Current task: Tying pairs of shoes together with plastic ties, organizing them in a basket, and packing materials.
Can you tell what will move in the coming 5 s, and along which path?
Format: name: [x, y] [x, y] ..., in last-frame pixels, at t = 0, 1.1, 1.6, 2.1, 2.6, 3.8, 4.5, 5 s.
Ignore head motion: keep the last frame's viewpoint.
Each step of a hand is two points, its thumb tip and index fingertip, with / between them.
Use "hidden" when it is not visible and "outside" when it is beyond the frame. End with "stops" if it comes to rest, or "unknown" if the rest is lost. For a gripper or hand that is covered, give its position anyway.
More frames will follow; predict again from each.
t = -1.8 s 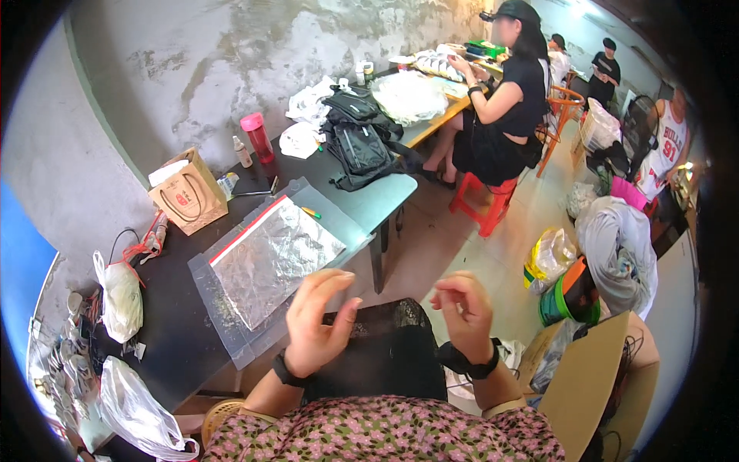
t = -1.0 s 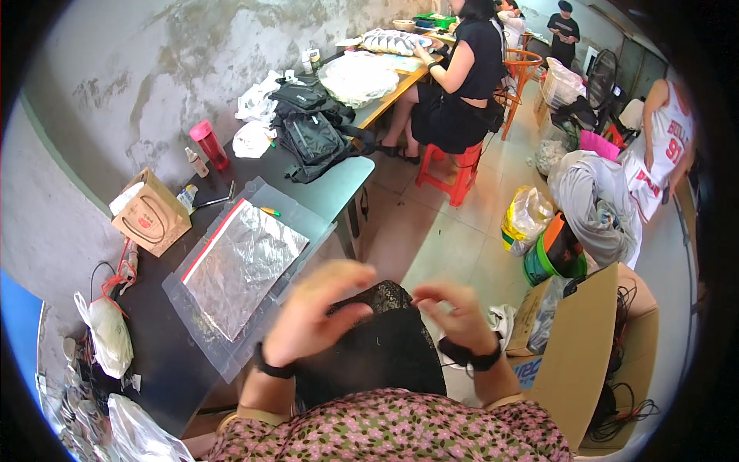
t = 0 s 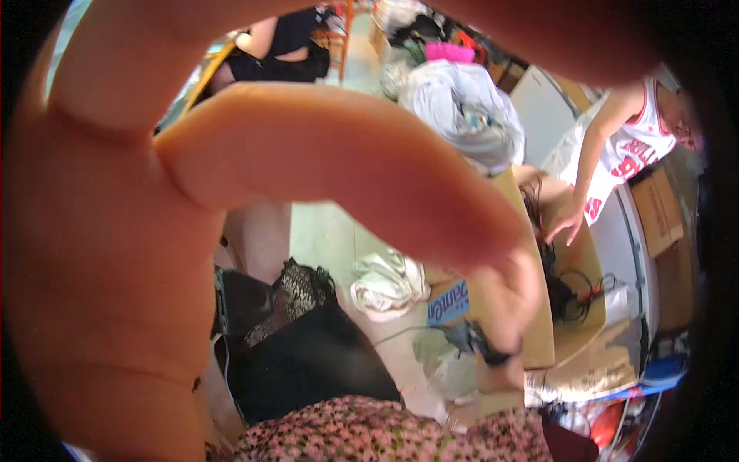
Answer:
large white cloth sack: [464, 111] [464, 111] [444, 97] [456, 92] [455, 90] stops
bunch of blue and white shoes: hidden hidden hidden hidden hidden [443, 126] [451, 144] [427, 74]
right hand: [465, 266]/[465, 253] [437, 96]/[436, 105] [460, 121]/[460, 123] [488, 110]/[486, 113] [474, 109]/[477, 113] [464, 111]/[465, 109] [479, 110]/[471, 110] [453, 59]/[442, 47]

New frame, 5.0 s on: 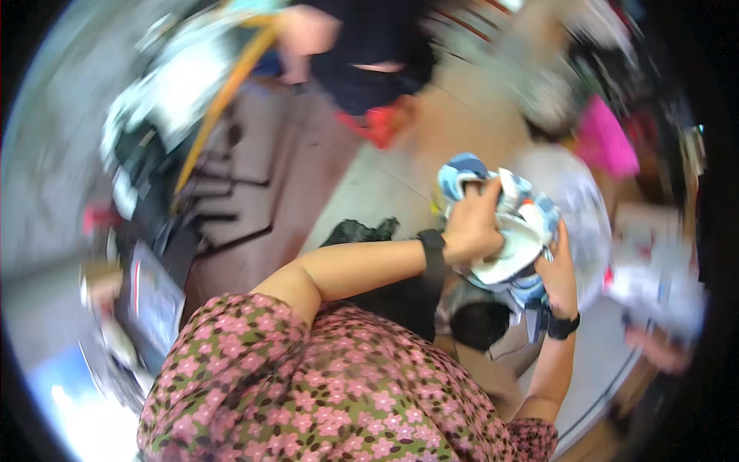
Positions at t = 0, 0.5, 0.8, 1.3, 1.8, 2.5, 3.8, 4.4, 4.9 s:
large white cloth sack: [568, 214] [568, 214] [568, 214] [568, 214] [568, 214] [568, 214] [595, 298] [622, 400] [622, 400]
bunch of blue and white shoes: [503, 225] [262, 304] [141, 308] [135, 270] [423, 402] stops
left hand: [495, 236]/[494, 182] [263, 402]/[186, 380] [148, 315]/[116, 310] [150, 271]/[127, 269] [142, 291]/[135, 282] [566, 359]/[573, 356] [571, 312]/[567, 311] [617, 314]/[612, 314] [618, 339]/[613, 323]
right hand: [535, 257]/[553, 213] [294, 369]/[218, 305] [155, 271]/[120, 240] [150, 239]/[127, 219] [366, 342]/[363, 328] [571, 336]/[571, 330] [572, 297]/[575, 296] [606, 316]/[604, 311] [612, 337]/[610, 331]

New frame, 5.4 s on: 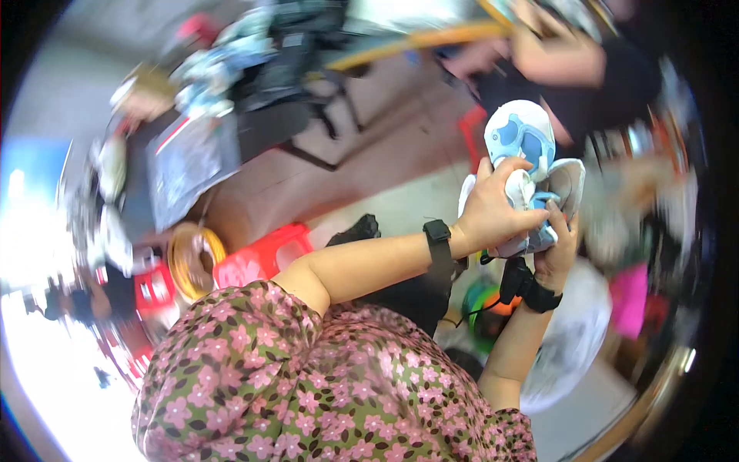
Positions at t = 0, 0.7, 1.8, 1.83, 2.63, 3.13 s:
bunch of blue and white shoes: [527, 176] [236, 99] [227, 119] [225, 122] [223, 135] [107, 255]
left hand: [544, 218]/[530, 168] [255, 62]/[243, 73] [232, 131]/[229, 113] [232, 138]/[227, 115] [210, 155]/[206, 146] [109, 289]/[94, 235]
right hand: [555, 204]/[562, 184] [276, 39]/[277, 27] [234, 90]/[237, 61] [234, 89]/[239, 59] [219, 100]/[214, 76] [182, 168]/[172, 143]

